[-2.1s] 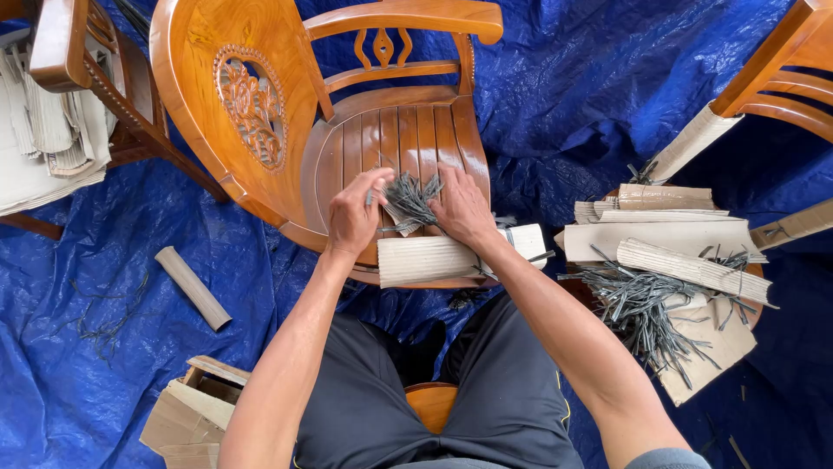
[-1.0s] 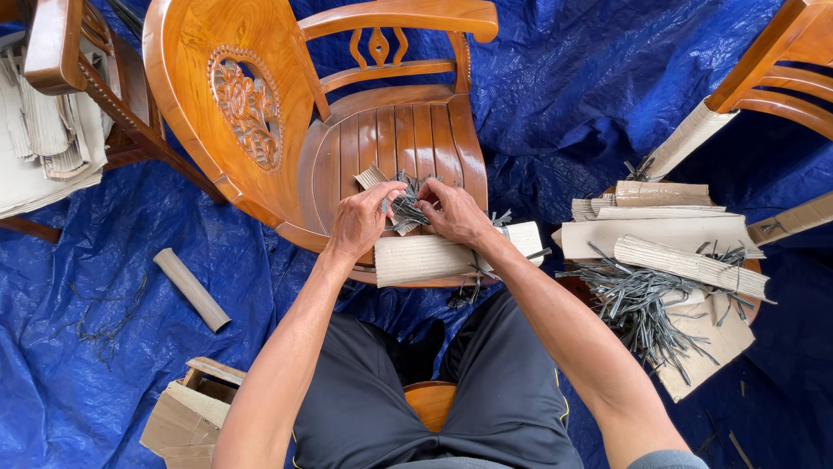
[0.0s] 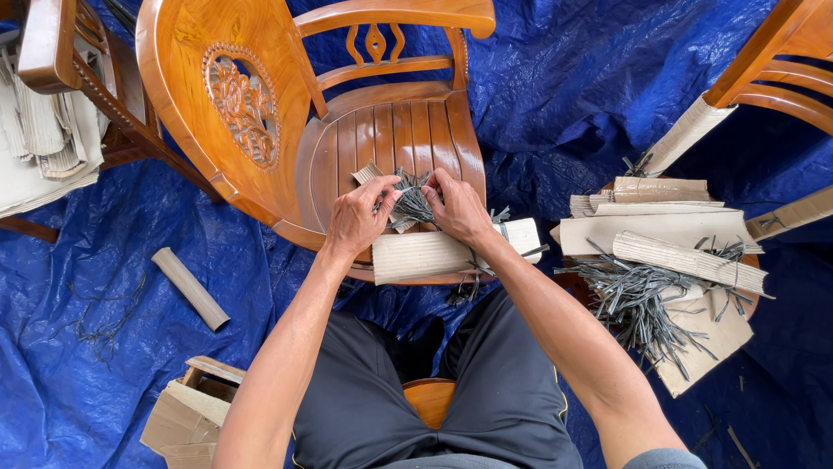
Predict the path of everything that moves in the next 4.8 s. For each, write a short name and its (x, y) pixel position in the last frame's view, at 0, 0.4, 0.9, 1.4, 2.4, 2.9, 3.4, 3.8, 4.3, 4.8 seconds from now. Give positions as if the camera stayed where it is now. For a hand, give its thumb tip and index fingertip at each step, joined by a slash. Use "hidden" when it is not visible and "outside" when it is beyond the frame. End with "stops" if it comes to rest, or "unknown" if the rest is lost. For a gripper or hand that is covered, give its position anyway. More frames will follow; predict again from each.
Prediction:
single gray raffia tie: hidden hidden hidden (451, 122) (425, 299) (430, 304) (442, 287) (440, 236) (439, 233) (435, 238)
left hand: (398, 195)/(397, 180) (399, 195)/(396, 179) (397, 193)/(388, 173) (464, 262)/(446, 216) (443, 235)/(427, 206) (441, 217)/(435, 219) (442, 211)/(442, 207) (438, 217)/(438, 213) (439, 240)/(436, 236) (450, 258)/(429, 239)
right hand: (423, 187)/(431, 190) (424, 185)/(433, 189) (425, 184)/(435, 187) (463, 152)/(463, 161) (437, 248)/(437, 256) (436, 253)/(436, 263) (448, 288)/(436, 276) (451, 251)/(443, 242) (448, 237)/(441, 227) (442, 250)/(446, 245)

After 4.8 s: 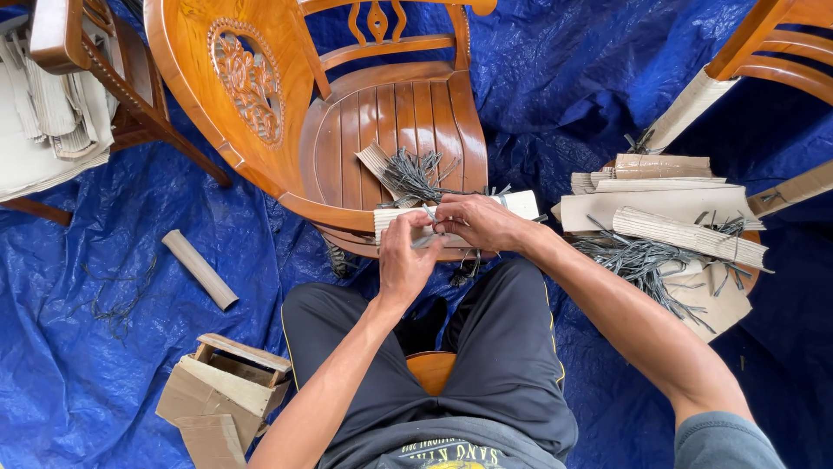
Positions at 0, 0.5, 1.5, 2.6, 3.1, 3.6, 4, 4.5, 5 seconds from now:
left hand: (446, 238)/(425, 219) (440, 240)/(436, 216) (441, 242)/(431, 232) (441, 238)/(442, 255) (440, 241)/(445, 253) (436, 250)/(443, 263) (441, 246)/(440, 247) (448, 244)/(437, 235) (427, 226)/(431, 230)
right hand: (439, 231)/(442, 226) (450, 244)/(447, 234) (452, 252)/(452, 243) (442, 191)/(452, 194) (443, 230)/(445, 223) (446, 232)/(445, 227) (446, 238)/(440, 232) (447, 240)/(448, 236) (445, 238)/(449, 241)

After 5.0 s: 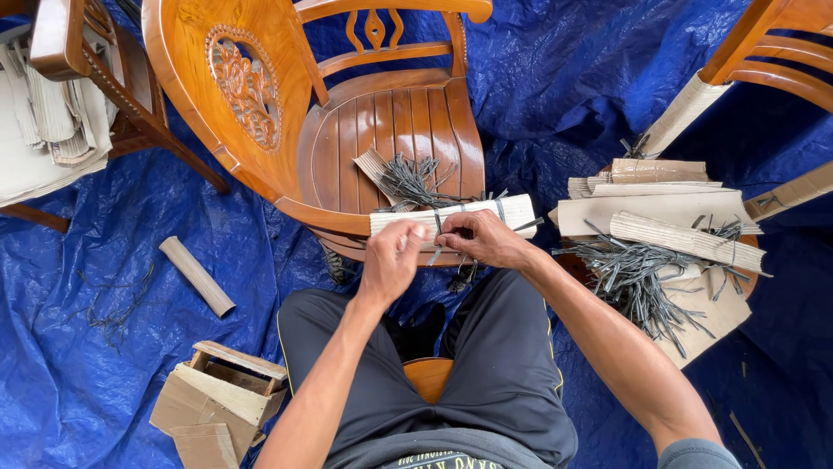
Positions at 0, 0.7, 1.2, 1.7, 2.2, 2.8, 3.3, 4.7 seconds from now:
bundle of gray raffia ties: (413, 181) (413, 181) (413, 181) (413, 181) (413, 181) (413, 181) (414, 171) (422, 134)
left hand: (422, 228)/(426, 232) (439, 250)/(438, 222) (437, 247)/(431, 223) (434, 236)/(438, 230) (435, 245)/(435, 240) (424, 234)/(420, 231) (391, 185)/(394, 179) (411, 157)/(411, 145)
right hand: (439, 240)/(444, 243) (443, 250)/(445, 249) (448, 245)/(443, 235) (450, 247)/(449, 237) (450, 248)/(453, 241) (453, 257)/(454, 249) (470, 175)/(477, 177) (460, 182)/(467, 155)

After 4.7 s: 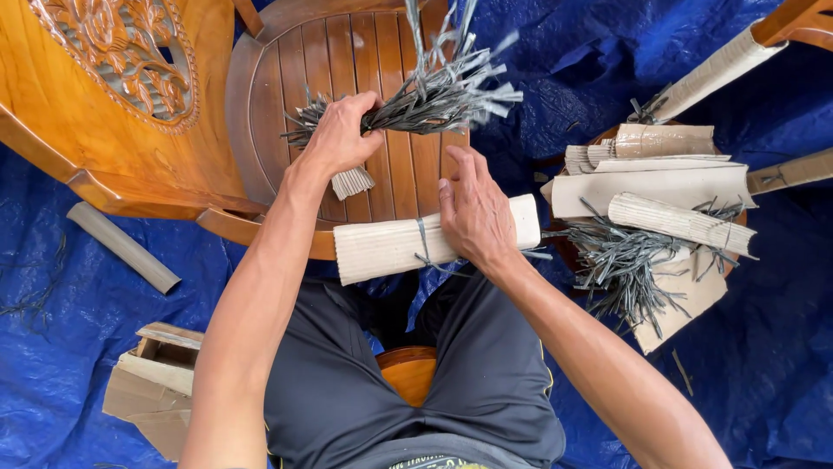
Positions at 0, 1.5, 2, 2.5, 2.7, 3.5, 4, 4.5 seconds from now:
bundle of gray raffia ties: (393, 115) (393, 126) (397, 127) (372, 115) (351, 111) (330, 152) stops
single gray raffia tie: hidden hidden hidden (518, 120) (499, 119) (487, 126) (415, 157) (390, 211)
left hand: (378, 130)/(377, 112) (382, 141)/(389, 123) (384, 141)/(398, 124) (360, 130)/(369, 116) (345, 123)/(346, 110) (401, 144)/(410, 103) (425, 174)/(426, 164) (367, 176)/(386, 167)
right hand: (444, 183)/(453, 149) (444, 185)/(445, 138) (440, 178)/(462, 124) (460, 169)/(504, 111) (462, 167)/(512, 112) (454, 172)/(495, 120) (440, 204)/(472, 175) (411, 237)/(405, 244)

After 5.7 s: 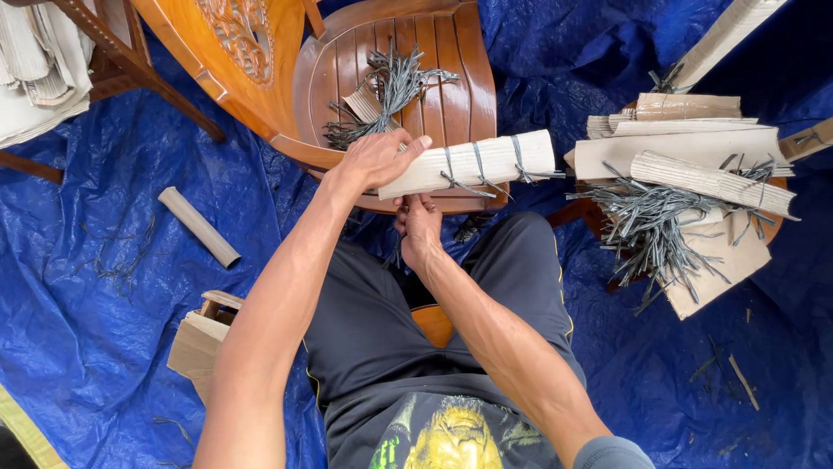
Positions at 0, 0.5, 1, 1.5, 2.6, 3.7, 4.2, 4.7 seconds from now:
single gray raffia tie: (404, 215) (402, 221) (416, 194) (419, 166) (420, 175) (420, 153) (416, 161) (417, 166)
left hand: (426, 142)/(407, 147) (412, 146)/(414, 141) (420, 119)/(423, 117) (423, 147)/(422, 138) (417, 182)/(415, 170) (419, 155)/(412, 150) (416, 184)/(410, 164) (412, 183)/(404, 184)
right hand: (407, 188)/(406, 192) (405, 189)/(411, 195) (423, 213)/(413, 222) (444, 190)/(435, 199) (432, 174)/(413, 164) (421, 183)/(421, 177) (416, 174)/(425, 171) (416, 174)/(419, 171)

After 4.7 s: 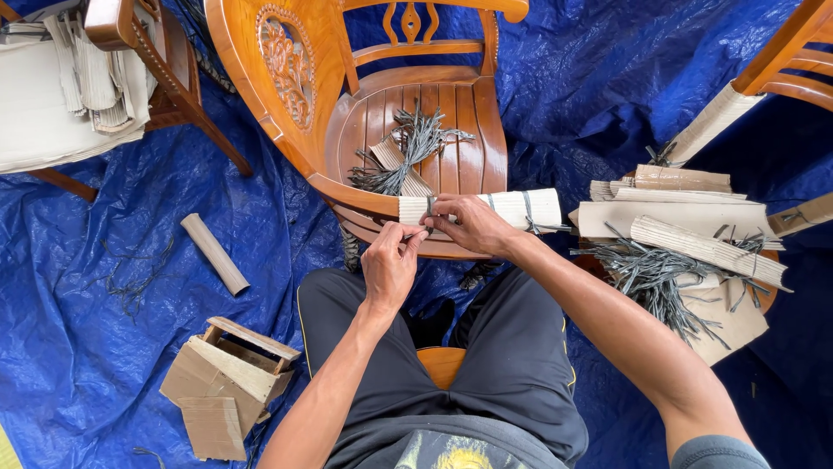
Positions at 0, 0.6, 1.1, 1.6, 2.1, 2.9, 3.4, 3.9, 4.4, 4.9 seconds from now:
left hand: (424, 234)/(417, 234) (436, 243)/(414, 222) (434, 244)/(426, 222) (431, 241)/(419, 226) (432, 241)/(427, 231) (430, 246)/(418, 241) (429, 248)/(419, 252) (430, 231)/(434, 241) (431, 240)/(432, 251) (428, 243)/(433, 247)
right hand: (428, 226)/(431, 223) (431, 231)/(442, 226) (440, 241)/(437, 234) (444, 249)/(442, 242) (441, 250)/(437, 237) (442, 253)/(434, 243) (452, 214)/(459, 212) (445, 206)/(446, 208) (454, 176)/(452, 184) (439, 242)/(443, 224)

